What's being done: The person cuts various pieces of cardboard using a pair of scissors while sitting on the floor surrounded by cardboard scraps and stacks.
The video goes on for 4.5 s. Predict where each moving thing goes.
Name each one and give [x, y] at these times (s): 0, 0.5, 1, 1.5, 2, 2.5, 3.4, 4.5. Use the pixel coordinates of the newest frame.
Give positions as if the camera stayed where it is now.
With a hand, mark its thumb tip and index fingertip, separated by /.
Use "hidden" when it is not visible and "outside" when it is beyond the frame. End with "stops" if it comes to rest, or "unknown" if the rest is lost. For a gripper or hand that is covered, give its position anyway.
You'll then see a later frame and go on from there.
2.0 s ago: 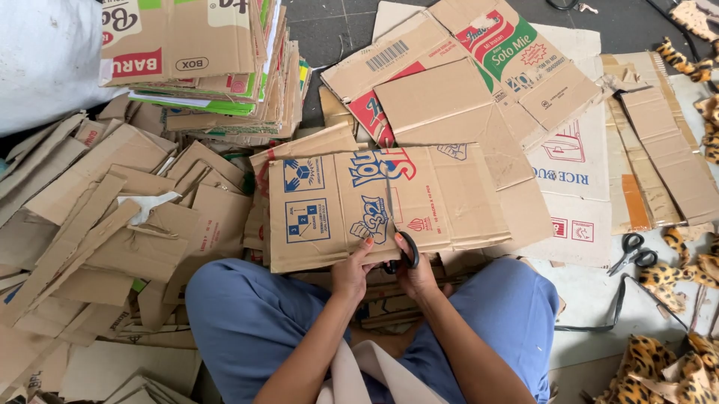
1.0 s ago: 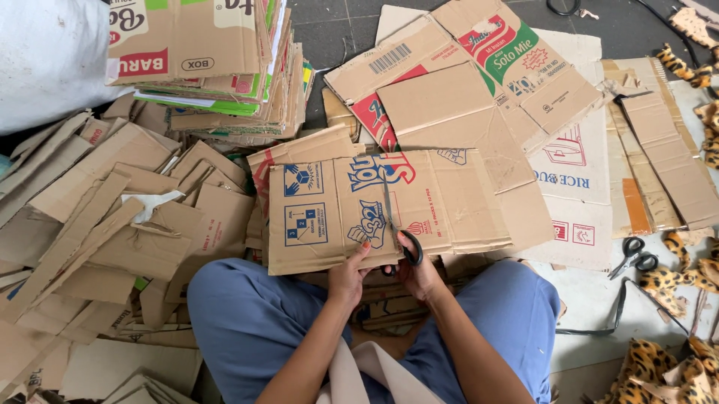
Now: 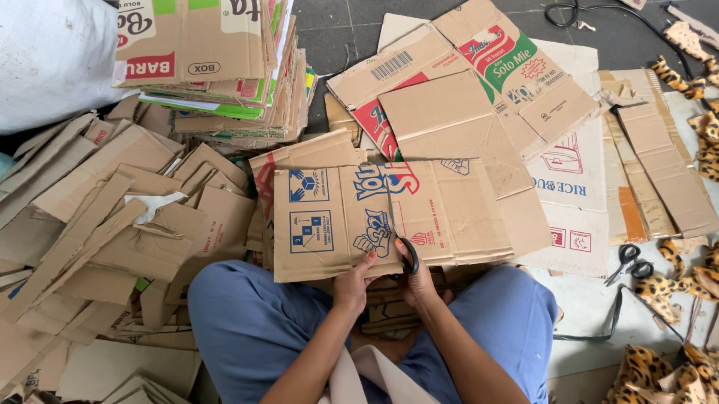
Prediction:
large black-handled scissors: [402, 247] [404, 246] [418, 230] [418, 258] [500, 230] [446, 238] [449, 228] [457, 217]
cardboard with blue 'You' print: [389, 218] [390, 217] [405, 197] [360, 125] [349, 116] [386, 142] [384, 186] [395, 185]
left hand: [376, 253]/[366, 251] [378, 247]/[367, 248] [387, 219]/[381, 222] [373, 174]/[357, 170] [304, 146]/[290, 126] [363, 106]/[315, 80] [349, 174]/[357, 160] [397, 218]/[394, 214]
right hand: [391, 236]/[390, 236] [396, 232]/[388, 235] [431, 237]/[394, 248] [412, 301]/[402, 265] [464, 223]/[491, 217] [428, 240]/[425, 239] [420, 225]/[445, 222] [428, 219]/[445, 218]

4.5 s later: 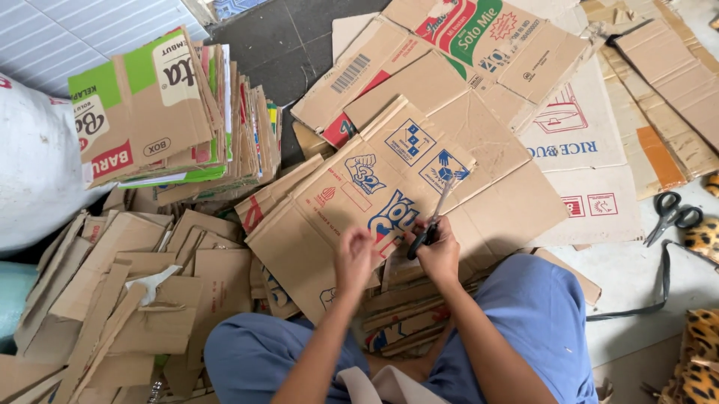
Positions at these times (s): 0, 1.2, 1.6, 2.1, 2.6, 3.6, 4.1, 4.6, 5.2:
large black-handled scissors: [433, 222] [365, 261] [377, 274] [399, 306] [387, 275] [392, 280] [390, 275] stops
cardboard with blue 'You' print: [362, 204] [351, 215] [338, 202] [339, 206] [352, 197] [358, 206] stops
left hand: [371, 238]/[369, 234] [337, 255]/[338, 249] [337, 240]/[342, 230] [343, 243]/[345, 237] [350, 247]/[353, 236] [362, 250]/[363, 238] [363, 251]/[363, 237] [362, 249]/[367, 239] [361, 249]/[363, 235]
right hand: [402, 233]/[421, 226] [369, 267]/[369, 261] [379, 280]/[378, 286] [406, 319]/[393, 320] [391, 285]/[382, 283] [394, 292]/[389, 286] [394, 287]/[390, 284] stops

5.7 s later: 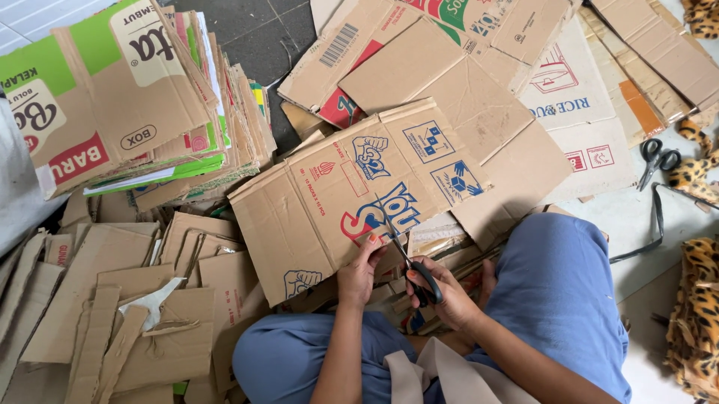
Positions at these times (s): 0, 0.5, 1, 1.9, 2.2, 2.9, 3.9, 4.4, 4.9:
large black-handled scissors: [409, 264] [409, 264] [409, 262] [410, 260] [410, 261] [411, 257] [410, 251] stops
cardboard with blue 'You' print: [357, 199] [361, 199] [364, 200] [366, 198] [366, 199] [369, 199] stops
left hand: [375, 237]/[364, 227] [374, 243]/[372, 232] [374, 243]/[376, 235] [376, 245]/[381, 240] [377, 246]/[379, 239] [383, 245]/[382, 241] [388, 249]/[389, 245] stops
right hand: [408, 272]/[402, 271] [411, 274]/[408, 275] [413, 270]/[404, 270] [410, 267]/[410, 269] [408, 271]/[409, 269] [406, 263]/[404, 260] [407, 252]/[400, 258] [404, 253]/[403, 257] [406, 247]/[410, 258]

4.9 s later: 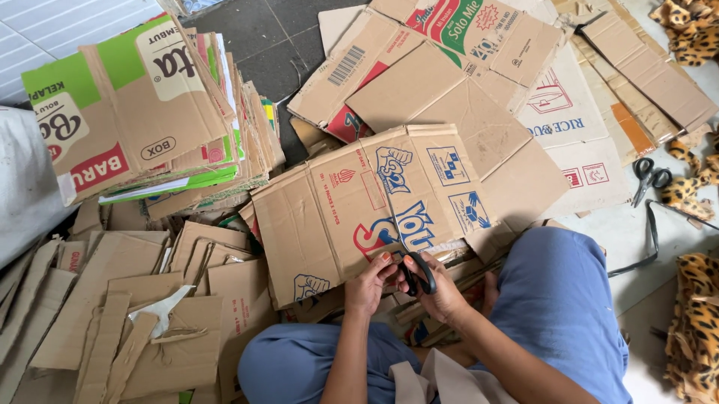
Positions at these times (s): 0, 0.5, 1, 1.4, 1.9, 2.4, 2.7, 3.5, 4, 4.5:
large black-handled scissors: [407, 256] [410, 253] [411, 254] [411, 250] [411, 248] [426, 235] [433, 232] stops
cardboard with blue 'You' print: [370, 211] [375, 208] [374, 208] [377, 203] [384, 201] [391, 191] [393, 189] [388, 197] stops
left hand: [388, 258]/[388, 255] [397, 257]/[400, 256] [396, 256]/[398, 259] [394, 255]/[395, 256] [395, 255]/[394, 253] [354, 243]/[360, 240] [362, 251]/[362, 247] stops
right hand: [403, 257]/[406, 268] [405, 249]/[400, 264] [404, 253]/[407, 264] [404, 251]/[405, 261] [401, 251]/[405, 261] [417, 232]/[418, 244] [425, 225]/[427, 240] [423, 226]/[428, 239] [422, 220]/[428, 234] [417, 223]/[423, 229]

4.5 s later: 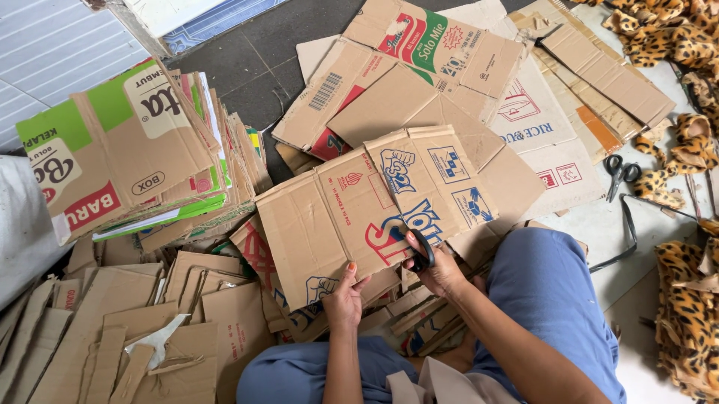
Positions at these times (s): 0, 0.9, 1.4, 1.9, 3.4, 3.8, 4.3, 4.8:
large black-handled scissors: [415, 240] [415, 253] [423, 241] [432, 226] [355, 231] [363, 240] [395, 218] [455, 198]
cardboard with blue 'You' print: [376, 211] [431, 179] [431, 179] [431, 179] [431, 179] [431, 179] [420, 185] [399, 194]
cardboard piece with red 'St' print: hidden [330, 234] [347, 235] [375, 244] [286, 263] [299, 265] [238, 311] [238, 311]
left hand: [354, 268]/[354, 266] [321, 272]/[316, 268] [334, 276]/[331, 266] [342, 294]/[330, 290] [272, 302]/[254, 300] [278, 298]/[254, 298] [268, 296]/[266, 285] [387, 242]/[374, 239]
right hand: [402, 235]/[410, 240] [396, 276]/[411, 253] [404, 254]/[420, 237] [425, 250]/[441, 231] [353, 248]/[359, 225] [366, 260]/[373, 246] [402, 241]/[406, 221] [453, 216]/[465, 201]

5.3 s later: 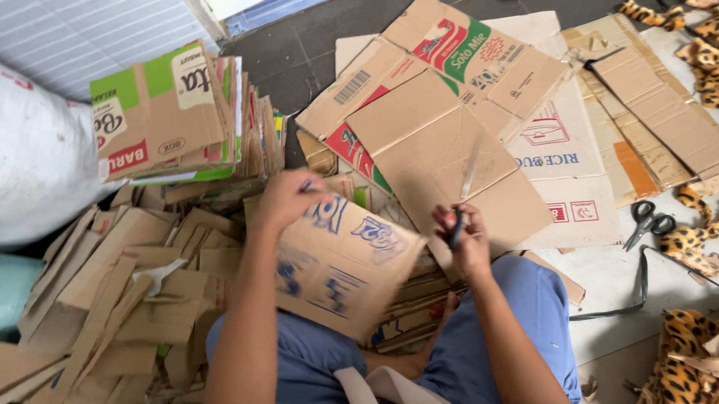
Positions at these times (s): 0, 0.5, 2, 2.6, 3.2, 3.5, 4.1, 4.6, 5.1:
large black-handled scissors: [463, 204] [400, 237] [414, 232] [425, 223] [407, 236] [399, 243] [442, 221] [438, 216] [436, 217]
cardboard with blue 'You' print: [337, 260] [322, 247] [353, 208] [302, 237] [328, 223] [329, 223] [307, 244] [300, 244] [296, 245]
left hand: [330, 200]/[327, 188] [379, 294]/[378, 301] [368, 258]/[364, 261] [325, 278]/[323, 281] [357, 265]/[350, 262] [353, 273]/[347, 268] [294, 297]/[290, 296] [301, 300]/[276, 291] [432, 250]/[422, 246]
right hand: [444, 215]/[458, 207] [388, 250]/[399, 235] [407, 246]/[419, 232] [416, 237]/[431, 229] [383, 258]/[397, 241] [381, 263]/[393, 246] [421, 231]/[444, 223] [438, 232]/[450, 218] [439, 238]/[450, 221]

